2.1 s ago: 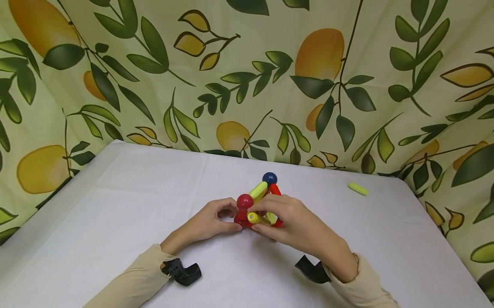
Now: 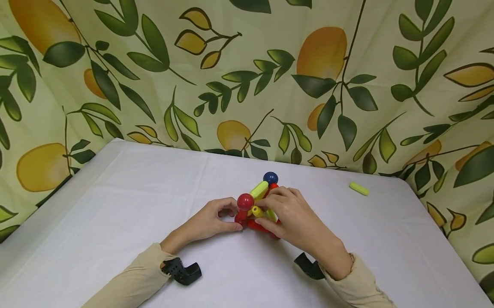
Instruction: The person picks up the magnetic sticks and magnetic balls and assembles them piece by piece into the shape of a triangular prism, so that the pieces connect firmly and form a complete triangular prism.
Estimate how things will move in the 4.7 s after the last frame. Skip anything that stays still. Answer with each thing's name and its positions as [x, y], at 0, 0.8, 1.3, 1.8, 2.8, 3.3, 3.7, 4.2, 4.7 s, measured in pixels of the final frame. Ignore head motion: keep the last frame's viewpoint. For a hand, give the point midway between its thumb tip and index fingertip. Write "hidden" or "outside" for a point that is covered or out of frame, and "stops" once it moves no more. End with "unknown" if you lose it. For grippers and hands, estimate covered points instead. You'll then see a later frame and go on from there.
right hand: [258, 217] [256, 217] [256, 216] [258, 214] [288, 205] [308, 187] [320, 183] [334, 183] [347, 188]

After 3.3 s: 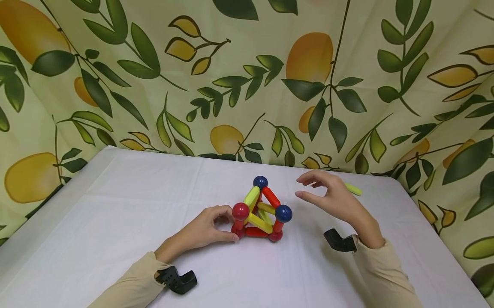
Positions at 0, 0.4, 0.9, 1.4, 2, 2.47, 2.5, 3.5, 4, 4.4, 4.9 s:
lime green magnetic stick: [353, 189] [353, 189] [353, 189] [353, 189] [352, 190] [348, 195] [348, 195] [339, 189] [329, 189] [320, 186] [316, 183]
right hand: [301, 189] [312, 185] [326, 185] [340, 188] [350, 191] [350, 197] [350, 197] [338, 191] [328, 190] [319, 187] [313, 185]

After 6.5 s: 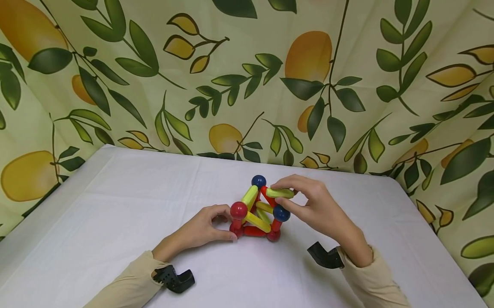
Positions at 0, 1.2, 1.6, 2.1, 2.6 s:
lime green magnetic stick: [280, 193] [259, 208] stops
right hand: [277, 197] [256, 214] [257, 216] [256, 218] [275, 219]

